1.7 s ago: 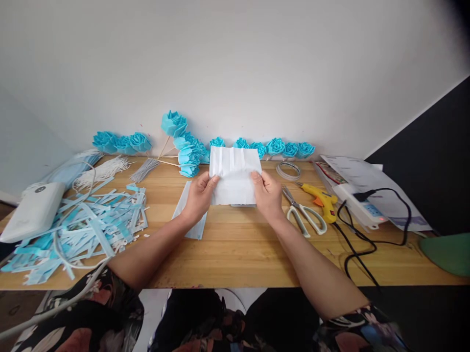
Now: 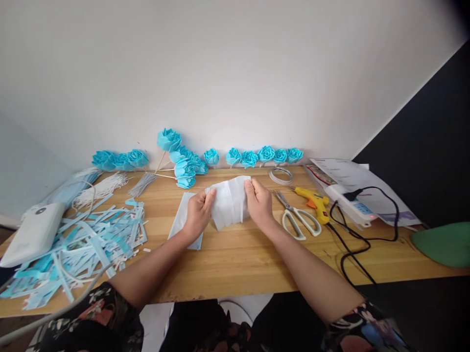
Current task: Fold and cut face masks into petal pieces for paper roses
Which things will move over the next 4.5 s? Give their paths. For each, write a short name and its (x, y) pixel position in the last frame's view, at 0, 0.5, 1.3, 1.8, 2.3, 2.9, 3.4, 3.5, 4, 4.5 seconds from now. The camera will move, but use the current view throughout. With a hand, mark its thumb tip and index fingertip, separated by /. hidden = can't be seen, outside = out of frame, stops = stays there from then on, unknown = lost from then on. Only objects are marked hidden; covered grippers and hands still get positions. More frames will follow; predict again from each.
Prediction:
blue and white face mask sheet: (229, 201) (231, 203) (230, 204) (234, 201) (228, 195) (224, 188) (221, 187) (222, 187) (225, 194) (225, 192)
left hand: (216, 189)/(212, 205) (215, 186)/(213, 200) (211, 185)/(208, 199) (212, 186)/(220, 193) (218, 189)/(221, 193) (209, 184)/(211, 190) (208, 182)/(209, 187) (209, 182)/(209, 189) (206, 186)/(207, 185) (209, 184)/(205, 176)
right hand: (246, 182)/(253, 196) (250, 181)/(253, 194) (244, 183)/(248, 198) (252, 178)/(256, 194) (239, 184)/(247, 197) (244, 182)/(249, 198) (237, 186)/(243, 198) (237, 185)/(239, 191) (245, 185)/(240, 184) (237, 187)/(237, 176)

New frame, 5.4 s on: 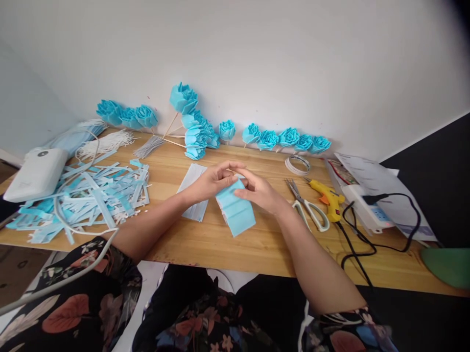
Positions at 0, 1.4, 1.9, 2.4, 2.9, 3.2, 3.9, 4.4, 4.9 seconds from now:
blue and white face mask sheet: (236, 205) (246, 181) (248, 177) (250, 178) (252, 186) (251, 177) (252, 179) (248, 180) (241, 186)
left hand: (242, 178)/(246, 167) (241, 184)/(236, 185) (243, 176)/(229, 186) (243, 179)/(232, 189) (251, 199)/(236, 204) (244, 182)/(231, 189) (243, 184)/(241, 185) (238, 171)/(243, 174) (245, 181)/(238, 192)
right hand: (235, 190)/(228, 167) (259, 161)/(259, 168) (265, 158)/(263, 163) (272, 156)/(267, 165) (267, 158)/(262, 165) (273, 156)/(267, 162) (270, 158)/(266, 167) (265, 160)/(260, 167) (252, 167)/(249, 172)

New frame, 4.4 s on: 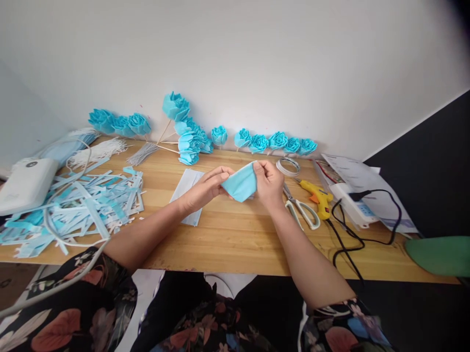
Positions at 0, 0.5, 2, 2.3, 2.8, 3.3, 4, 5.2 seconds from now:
blue and white face mask sheet: (240, 183) (234, 189) (240, 173) (240, 173) (240, 177) (235, 191) (220, 168) (225, 184)
left hand: (229, 175)/(235, 177) (237, 183)/(231, 195) (229, 172)/(226, 179) (230, 172)/(226, 179) (239, 187)/(234, 183) (239, 187)/(237, 186) (218, 160)/(222, 162) (227, 169)/(224, 176)
right hand: (255, 163)/(252, 170) (243, 170)/(241, 175) (259, 160)/(258, 174) (258, 161)/(257, 172) (257, 162)/(255, 174) (245, 169)/(243, 176) (225, 185)/(234, 191) (232, 177)/(230, 177)

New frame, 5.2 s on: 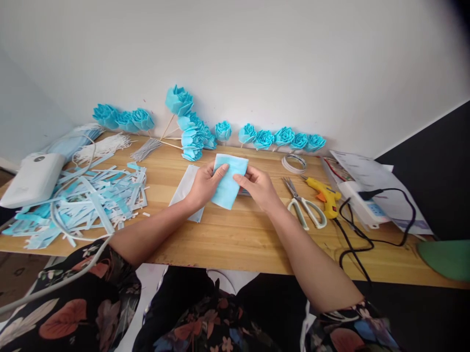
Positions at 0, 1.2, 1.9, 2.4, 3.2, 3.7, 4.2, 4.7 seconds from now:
blue and white face mask sheet: (228, 181) (241, 169) (237, 166) (236, 165) (234, 172) (228, 162) (226, 164) (234, 173)
left hand: (231, 165)/(228, 172) (227, 164)/(227, 165) (225, 163)/(221, 159) (221, 161)/(219, 152) (232, 169)/(233, 172) (224, 159)/(224, 166) (225, 158)/(222, 165) (240, 173)/(234, 178)
right hand: (236, 173)/(234, 173) (262, 166)/(260, 163) (254, 162)/(253, 153) (253, 164)/(253, 161) (239, 172)/(243, 153) (233, 179)/(236, 186) (233, 177)/(237, 188) (239, 172)/(242, 180)

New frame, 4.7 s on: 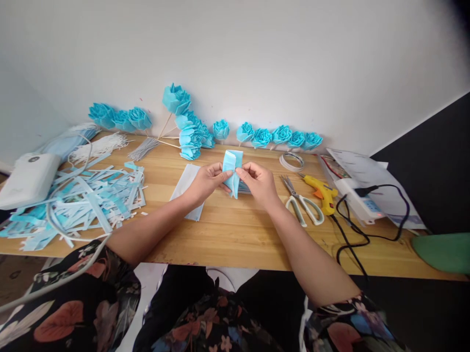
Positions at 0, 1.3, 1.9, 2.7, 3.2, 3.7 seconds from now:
blue and white face mask sheet: (232, 171) (232, 174) (218, 162) (230, 176) (233, 185) (223, 169)
left hand: (238, 171)/(232, 176) (240, 177)/(236, 180) (225, 159)/(221, 163) (238, 174)/(236, 178) (241, 185)/(235, 189) (228, 168)/(226, 172)
right hand: (237, 170)/(240, 178) (250, 158)/(246, 170) (226, 184)/(236, 191) (235, 172)/(239, 179) (255, 156)/(253, 165) (292, 184)/(289, 184)

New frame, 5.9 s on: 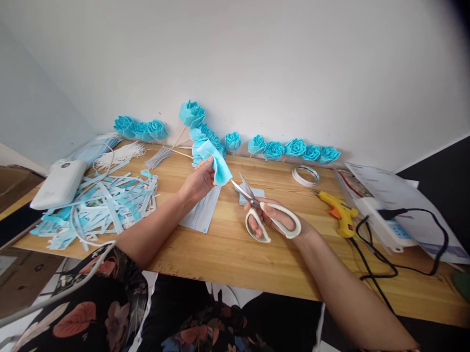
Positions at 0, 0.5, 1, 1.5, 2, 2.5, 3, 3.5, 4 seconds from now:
blue and white face mask sheet: (217, 163) (218, 163) (221, 165) (227, 171) (228, 172) (227, 170) (226, 169) stops
left hand: (215, 155)/(215, 163) (214, 155)/(215, 163) (218, 159)/(218, 166) (224, 165)/(224, 172) stops

